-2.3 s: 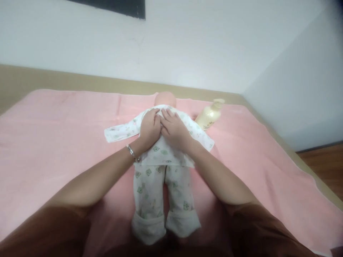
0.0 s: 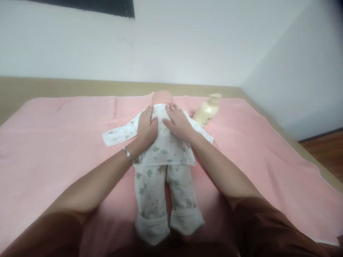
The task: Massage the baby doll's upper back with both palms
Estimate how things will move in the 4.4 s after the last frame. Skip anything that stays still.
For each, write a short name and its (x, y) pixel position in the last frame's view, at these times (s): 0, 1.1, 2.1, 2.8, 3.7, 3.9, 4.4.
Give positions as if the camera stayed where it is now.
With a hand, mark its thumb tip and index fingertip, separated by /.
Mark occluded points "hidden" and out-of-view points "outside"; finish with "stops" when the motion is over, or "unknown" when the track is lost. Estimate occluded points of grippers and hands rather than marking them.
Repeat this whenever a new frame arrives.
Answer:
left hand: (155, 118)/(154, 108) (158, 120)/(159, 115) (157, 117)/(157, 122) (161, 124)/(161, 114) (158, 123)/(160, 118) (157, 118)/(159, 117) (162, 124)/(163, 118)
right hand: (163, 119)/(164, 108) (165, 120)/(164, 113) (164, 122)/(166, 121) (165, 117)/(168, 110) (164, 117)/(168, 110) (165, 121)/(166, 117) (166, 115)/(169, 113)

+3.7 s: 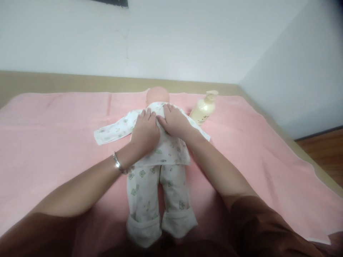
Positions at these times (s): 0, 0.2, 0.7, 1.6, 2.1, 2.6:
left hand: (153, 122)/(155, 116) (152, 117)/(154, 116) (157, 123)/(158, 117) (150, 115)/(152, 109) stops
right hand: (159, 115)/(164, 108) (160, 120)/(161, 116) (161, 114)/(165, 111) (161, 113)/(160, 104) (159, 116)/(154, 101) (157, 118)/(152, 105)

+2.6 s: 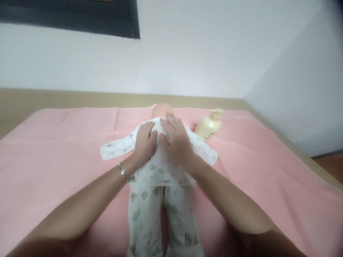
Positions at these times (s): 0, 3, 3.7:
baby doll in white patterned pajamas: (161, 173) (167, 171) (173, 176)
left hand: (155, 131)/(159, 126) (161, 127)/(156, 119) (205, 90)/(209, 99)

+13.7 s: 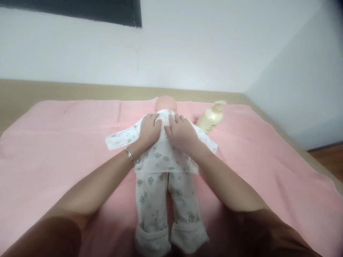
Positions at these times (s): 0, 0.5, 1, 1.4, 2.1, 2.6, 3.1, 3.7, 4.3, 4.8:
right hand: (166, 127)/(170, 117) (169, 121)/(172, 115) (168, 122)/(169, 112) (161, 132)/(162, 119) (167, 121)/(171, 116) (167, 124)/(167, 118) (168, 120)/(170, 111) (165, 124)/(166, 113) (166, 122)/(163, 115) (163, 129)/(157, 118)

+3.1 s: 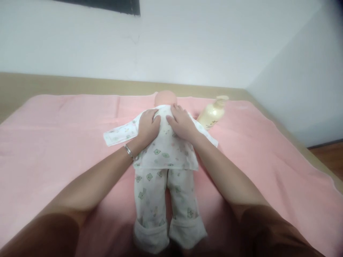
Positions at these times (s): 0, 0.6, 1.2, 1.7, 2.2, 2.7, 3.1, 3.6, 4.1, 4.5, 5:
left hand: (158, 117)/(161, 112) (157, 117)/(161, 113) (157, 116)/(160, 112) (156, 116)/(161, 115) (163, 121)/(163, 115) (159, 115)/(160, 115) (165, 127)/(167, 121) (159, 119)/(161, 121) (162, 122)/(162, 126) (160, 119)/(159, 125) (164, 122)/(166, 121)
right hand: (167, 116)/(169, 107) (164, 120)/(166, 109) (165, 118)/(163, 111) (161, 125)/(156, 113) (169, 116)/(170, 106) (162, 128)/(162, 114) (169, 115)/(172, 109) (167, 123)/(167, 116) (167, 118)/(171, 114) (170, 123)/(169, 125) (170, 116)/(171, 116)

